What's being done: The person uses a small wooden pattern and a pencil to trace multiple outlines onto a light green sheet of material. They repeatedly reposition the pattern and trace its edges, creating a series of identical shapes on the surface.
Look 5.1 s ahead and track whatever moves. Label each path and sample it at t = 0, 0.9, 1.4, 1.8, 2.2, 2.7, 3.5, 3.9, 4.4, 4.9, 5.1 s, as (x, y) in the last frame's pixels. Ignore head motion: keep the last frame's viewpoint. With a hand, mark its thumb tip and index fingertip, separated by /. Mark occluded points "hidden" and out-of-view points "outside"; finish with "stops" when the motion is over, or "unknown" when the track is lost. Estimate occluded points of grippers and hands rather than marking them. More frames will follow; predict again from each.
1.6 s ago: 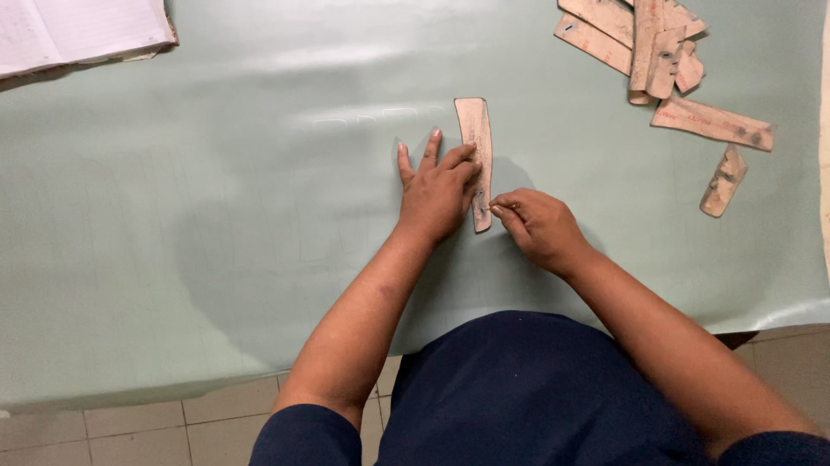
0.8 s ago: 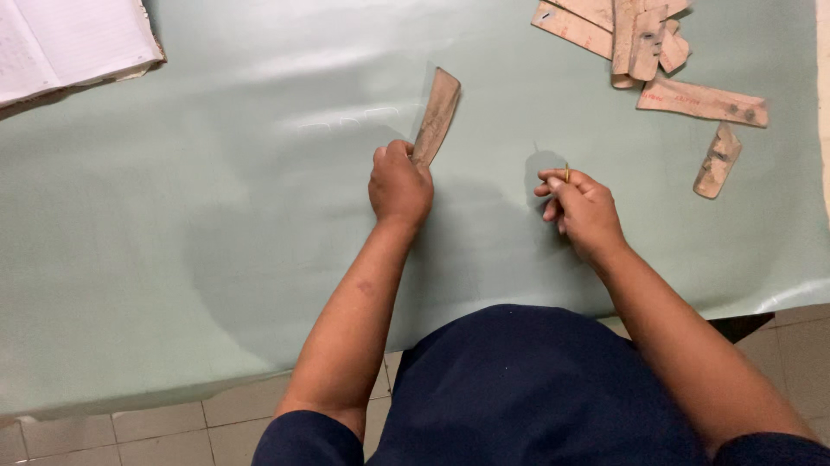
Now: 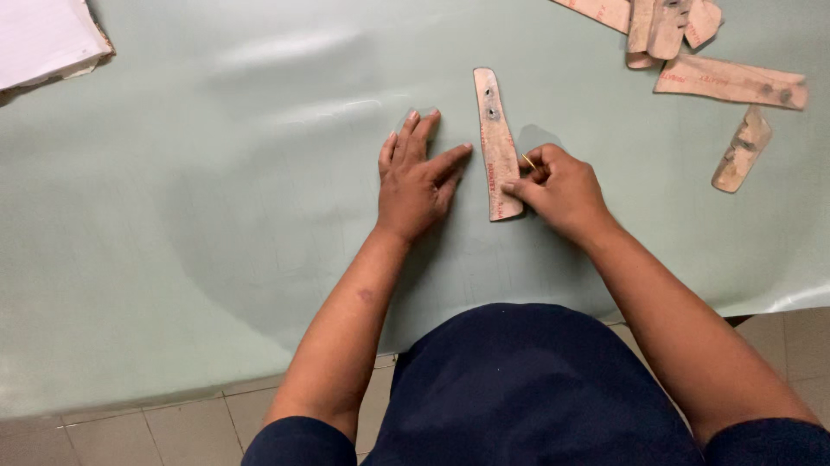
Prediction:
thin yellowish pencil: (529, 162) (524, 175) (523, 176) (523, 176) (521, 176) (519, 175) (480, 139) (483, 70) (500, 68) (529, 198) (533, 219)
left hand: (458, 173)/(467, 150) (483, 202)/(465, 155) (481, 199)/(476, 160) (481, 200)/(478, 159) (482, 201)/(477, 159) (480, 204)/(486, 182) (502, 211)/(490, 173) (491, 196)/(486, 192) (482, 196)/(488, 182) (485, 214)/(486, 157) (485, 216)/(486, 160)
right hand: (508, 184)/(527, 169) (513, 203)/(508, 156) (513, 205)/(507, 157) (512, 204)/(508, 157) (511, 205)/(508, 157) (513, 204)/(509, 161) (475, 145)/(480, 142) (475, 75)/(478, 72) (492, 72)/(495, 70) (523, 204)/(524, 198) (524, 225)/(526, 218)

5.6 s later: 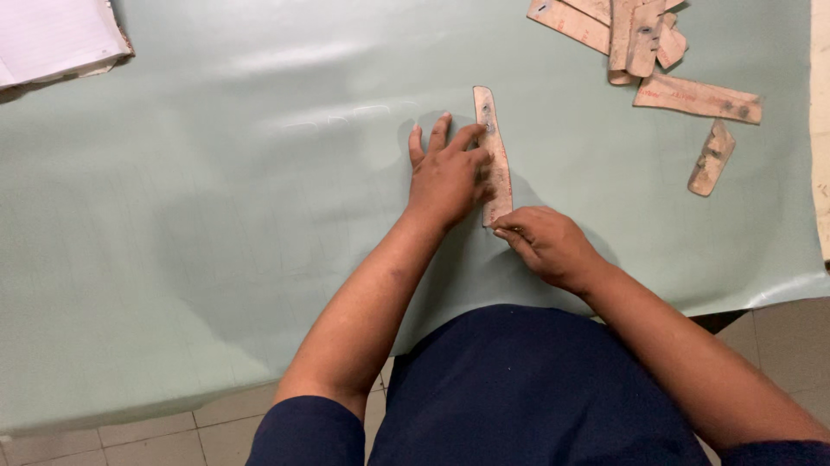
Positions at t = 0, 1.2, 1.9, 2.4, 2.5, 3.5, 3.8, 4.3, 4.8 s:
thin yellowish pencil: (506, 229) (510, 104) (510, 116) (522, 158) (516, 181) (514, 187) hidden hidden hidden
left hand: (488, 191)/(488, 164) (486, 182)/(484, 165) (488, 179)/(485, 159) (489, 179)/(490, 151) (487, 187)/(491, 150) (451, 261)/(445, 224) (441, 269)/(434, 234) (387, 261)/(379, 242) (310, 238)/(286, 215)
right hand: (500, 234)/(497, 226) (502, 104)/(503, 101) (501, 117)/(505, 115) (523, 169)/(518, 151) (510, 207)/(511, 171) (501, 224)/(508, 169) (497, 225)/(508, 169) (500, 225)/(510, 169) (496, 229)/(503, 171)

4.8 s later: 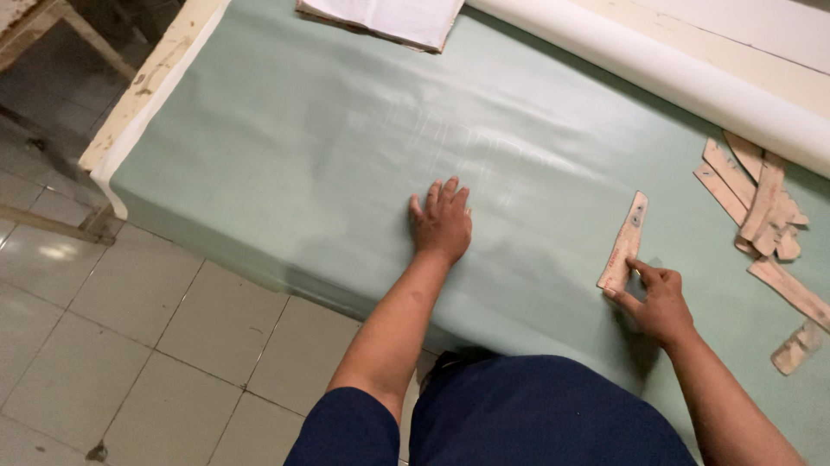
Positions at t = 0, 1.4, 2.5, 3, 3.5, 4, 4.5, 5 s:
long tapered wooden pattern: (625, 243) (640, 243) (679, 276) (670, 250) (666, 243) stops
thin yellowish pencil: hidden (659, 290) (717, 294) (695, 275) (689, 266) stops
left hand: (469, 210)/(465, 185) (627, 291)/(628, 251) (662, 252)/(674, 238) (627, 245)/(637, 230) (632, 245)/(643, 230) (622, 240)/(634, 227) (640, 261)/(645, 230) (647, 281)/(655, 236)
right hand: (604, 290)/(629, 253) (650, 289)/(651, 274) (690, 296)/(678, 298) (673, 272)/(680, 270) (668, 278)/(681, 247) stops

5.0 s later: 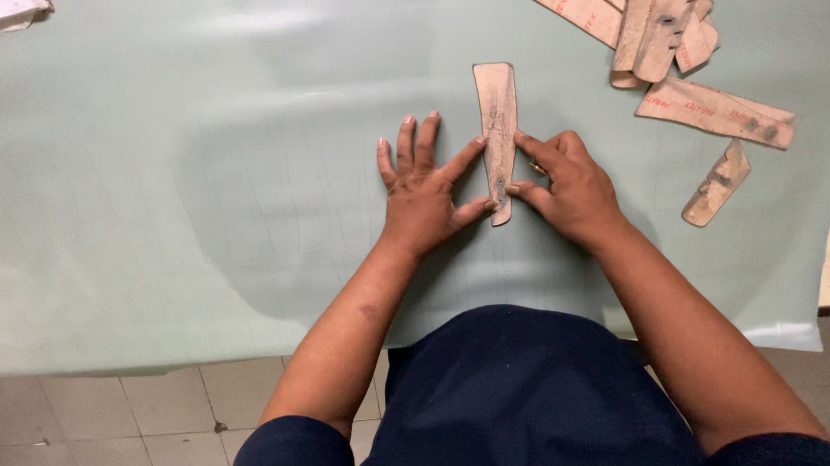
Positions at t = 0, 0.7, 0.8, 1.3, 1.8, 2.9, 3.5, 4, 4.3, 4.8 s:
thin yellowish pencil: (536, 166) (536, 168) (536, 168) (536, 168) (531, 148) (484, 66) (518, 55) (531, 159) (528, 219) (513, 242)
left hand: (493, 208)/(482, 144) (491, 210)/(464, 142) (492, 209)/(475, 148) (494, 208)/(482, 147) (503, 208)/(503, 177) (501, 198)/(497, 187) (494, 193)/(496, 184) (485, 193)/(496, 175) (486, 195)/(496, 177) (489, 198)/(499, 170)
right hand: (513, 192)/(517, 137) (512, 193)/(518, 137) (511, 193)/(518, 138) (511, 193)/(518, 137) (522, 159)/(518, 136) (473, 70)/(479, 65) (513, 54)/(518, 51) (528, 166)/(529, 156) (525, 225)/(522, 216) (506, 247)/(505, 240)

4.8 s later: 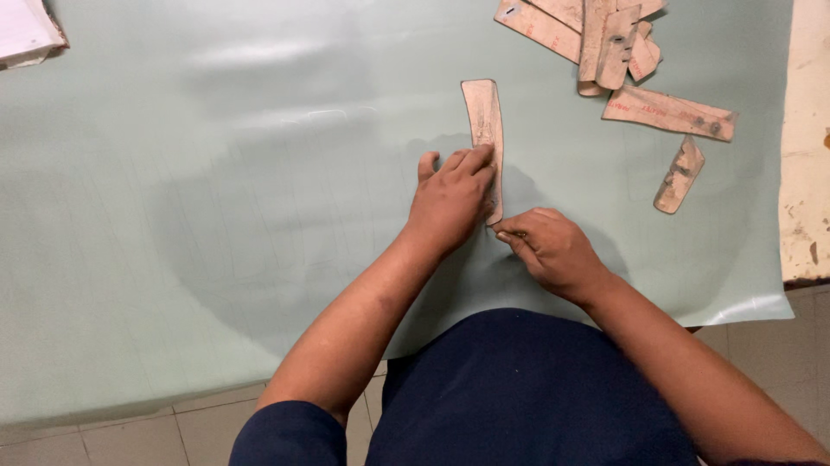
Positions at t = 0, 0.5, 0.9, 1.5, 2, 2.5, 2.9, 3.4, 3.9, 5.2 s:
long tapered wooden pattern: (488, 150) (487, 147) (489, 150) (490, 150) (492, 149) (463, 120) (524, 155) stops
thin yellowish pencil: (508, 233) (493, 163) (522, 178) (526, 202) (547, 212) (576, 169) (571, 165) (563, 168) (561, 172) (558, 176)
left hand: (482, 197)/(488, 172) (469, 156)/(482, 160) (477, 162)/(479, 163) (478, 162)/(484, 159) (504, 186)/(486, 144) (437, 157)/(429, 146) (495, 162)/(503, 141) (485, 181)/(487, 163) (512, 211)/(513, 168) (510, 212)/(512, 170)
right hand: (502, 237)/(501, 232) (490, 169)/(488, 161) (513, 180)/(512, 177) (515, 206)/(513, 199) (553, 194)/(544, 204) (581, 171)/(563, 175) (550, 183)/(544, 179) (534, 183)/(551, 176) (545, 189)/(543, 151) (546, 196)/(538, 154)

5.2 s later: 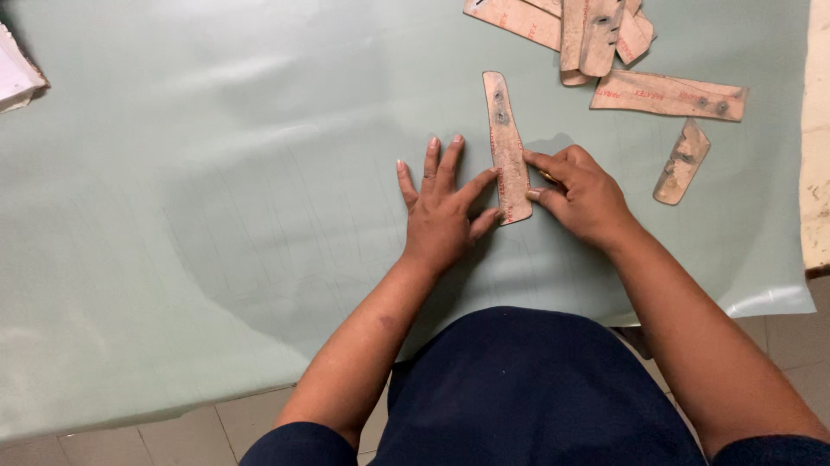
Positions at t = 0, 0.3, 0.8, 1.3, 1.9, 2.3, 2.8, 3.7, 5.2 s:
thin yellowish pencil: (546, 175) (544, 176) (544, 175) (527, 137) (497, 141) (499, 60) (510, 62) (556, 220) (540, 118)
left hand: (497, 216)/(495, 173) (495, 215)/(493, 171) (498, 214)/(494, 171) (524, 214)/(509, 177) (519, 215)/(513, 192) (512, 202)/(511, 177) (508, 200)/(512, 168) (490, 196)/(504, 178) (499, 171)/(501, 160)
right hand: (534, 196)/(523, 153) (531, 196)/(523, 154) (533, 196)/(523, 155) (530, 148)/(528, 141) (493, 149)/(495, 144) (488, 68)/(491, 63) (501, 65)/(505, 60) (545, 226)/(545, 218) (537, 121)/(534, 115)

